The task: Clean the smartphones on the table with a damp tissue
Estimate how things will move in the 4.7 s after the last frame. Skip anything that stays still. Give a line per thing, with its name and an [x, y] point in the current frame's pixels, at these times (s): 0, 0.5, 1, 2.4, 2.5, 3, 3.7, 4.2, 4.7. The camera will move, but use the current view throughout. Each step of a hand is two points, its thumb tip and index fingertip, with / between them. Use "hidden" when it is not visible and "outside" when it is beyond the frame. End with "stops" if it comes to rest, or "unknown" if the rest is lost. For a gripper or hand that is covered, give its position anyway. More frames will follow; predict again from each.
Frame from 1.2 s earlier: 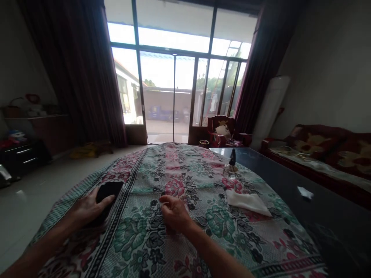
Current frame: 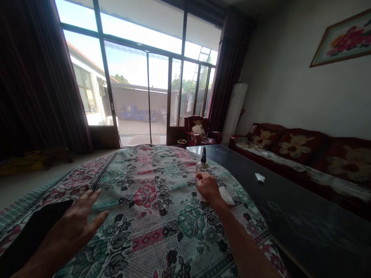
white folded tissue: [224, 196] [187, 194] [150, 194] [135, 193] [135, 191] [132, 190] [133, 191] [134, 191] [136, 192]
clear spray bottle with black nozzle: [203, 164] [203, 164] [203, 164] [159, 199] [159, 199] [160, 218] [162, 219] [162, 221] [190, 169]
left hand: [106, 209]/[101, 189] [168, 204]/[169, 199] [143, 189]/[146, 183] [132, 183]/[132, 179] [131, 183]/[132, 178] [128, 182]/[129, 178] [129, 182]/[133, 179] stops
right hand: [201, 181]/[195, 178] [185, 189]/[180, 184] [203, 169]/[208, 165] [156, 203]/[151, 179] [156, 204]/[148, 182] [157, 219]/[145, 202] [160, 221]/[150, 212] [163, 223]/[154, 218] [186, 166]/[190, 157]

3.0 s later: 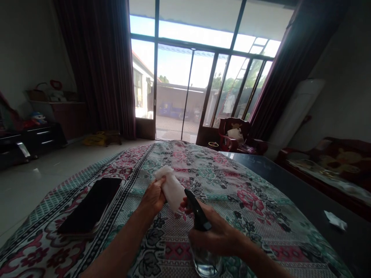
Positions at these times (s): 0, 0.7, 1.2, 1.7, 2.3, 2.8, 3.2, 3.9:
white folded tissue: [171, 188] [173, 190] [174, 190] [175, 192] [176, 195] [176, 195] [174, 194] [183, 212]
clear spray bottle with black nozzle: [204, 238] [209, 242] [209, 246] [243, 183] [252, 180] stops
left hand: [166, 177]/[168, 173] [167, 178]/[171, 175] [167, 178]/[171, 175] [167, 180]/[170, 176] [169, 184]/[171, 179] [171, 191]/[172, 180] [170, 191]/[170, 180] [183, 206]/[185, 194]
right hand: [196, 234]/[184, 207] [201, 239]/[189, 222] [203, 243]/[193, 231] [233, 178]/[238, 166] [241, 182]/[248, 174] unknown

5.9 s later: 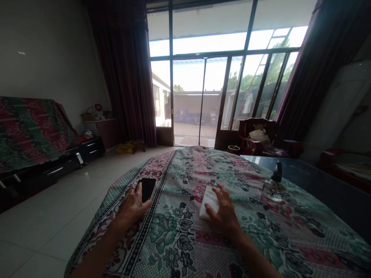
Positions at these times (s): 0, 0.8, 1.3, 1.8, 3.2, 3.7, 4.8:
white folded tissue: [209, 204] [211, 205] [213, 201] [225, 190] [214, 186] [198, 199] [214, 186]
dark blue smartphone: hidden [174, 194] [197, 202] [201, 207] [202, 209] [207, 204] [203, 208]
right hand: [209, 203]/[211, 189] [215, 198]/[219, 198] [221, 200]/[219, 197] [230, 195]/[227, 193] [215, 192]/[211, 192] [200, 208]/[196, 210] [214, 191]/[212, 193]

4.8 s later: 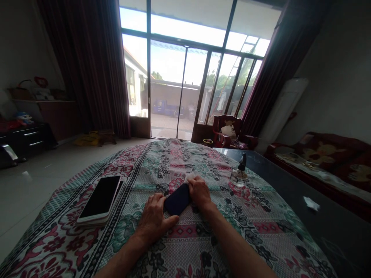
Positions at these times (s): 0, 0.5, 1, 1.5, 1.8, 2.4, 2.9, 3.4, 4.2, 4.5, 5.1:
white folded tissue: [190, 178] [169, 198] [190, 178] [181, 188] [191, 178] [183, 184] [184, 188] [185, 187] [178, 195] [189, 179] [193, 179]
dark blue smartphone: [177, 201] [184, 196] [177, 200] [178, 201] [178, 200] [179, 200] [178, 200] [180, 200] [185, 193] [181, 199] [188, 202]
left hand: [174, 215]/[169, 202] [171, 212]/[169, 202] [174, 215]/[169, 202] [173, 215]/[170, 202] [174, 214]/[171, 201] [176, 215]/[171, 200] [177, 212]/[172, 203] [178, 214]/[171, 201] [173, 210]/[171, 203] [182, 215]/[172, 204] [182, 218]/[179, 215]
right hand: [190, 183]/[187, 185] [171, 206]/[167, 208] [189, 184]/[186, 186] [181, 196]/[179, 199] [191, 184]/[188, 186] [185, 191]/[181, 192] [178, 199]/[175, 192] [181, 196]/[177, 193] [174, 208]/[170, 207] [190, 189]/[185, 186] [196, 187]/[192, 186]

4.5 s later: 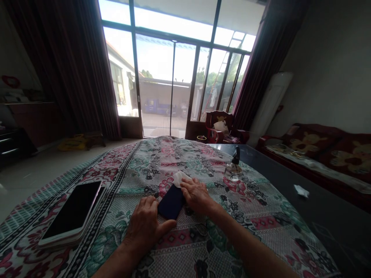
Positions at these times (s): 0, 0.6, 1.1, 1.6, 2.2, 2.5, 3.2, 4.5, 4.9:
white folded tissue: [180, 178] [185, 177] [191, 220] [187, 178] [184, 177] [176, 180] [179, 172] [188, 180] [176, 201]
dark blue smartphone: [173, 201] [180, 203] [177, 199] [178, 198] [177, 198] [175, 199] [176, 197] [178, 197] [180, 191]
left hand: [174, 219]/[162, 207] [174, 223]/[170, 219] [172, 219]/[173, 210] [169, 213]/[171, 203] [166, 210]/[167, 201] [166, 209]/[166, 203] [166, 208]/[166, 201] [167, 208]/[168, 205] [166, 209]/[168, 206]
right hand: [182, 189]/[177, 186] [188, 186]/[184, 185] [187, 212]/[184, 209] [189, 186]/[187, 190] [187, 186]/[184, 188] [182, 190]/[176, 189] [180, 179]/[176, 177] [191, 190]/[189, 194] [183, 217]/[178, 217]

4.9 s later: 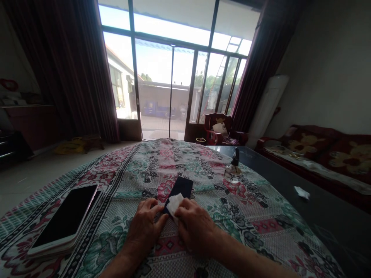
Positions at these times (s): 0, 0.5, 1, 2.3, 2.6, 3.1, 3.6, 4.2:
white folded tissue: [174, 205] [179, 179] [171, 184] [178, 180] [177, 180] [179, 178] [163, 194] [181, 184]
dark blue smartphone: [179, 194] [178, 200] [176, 202] [172, 200] [171, 199] [172, 199] [177, 192] [173, 201]
left hand: [165, 213]/[166, 210] [164, 213]/[166, 210] [163, 212]/[162, 204] [165, 213]/[159, 195] [166, 212]/[158, 195] [167, 213]/[159, 197] [168, 213]/[159, 200] [170, 216]/[161, 205]
right hand: [182, 222]/[177, 221] [183, 186]/[177, 186] [175, 193]/[170, 193] [181, 187]/[177, 189] [180, 190]/[176, 191] [183, 186]/[177, 187] [170, 206]/[166, 211] [184, 195]/[181, 197]

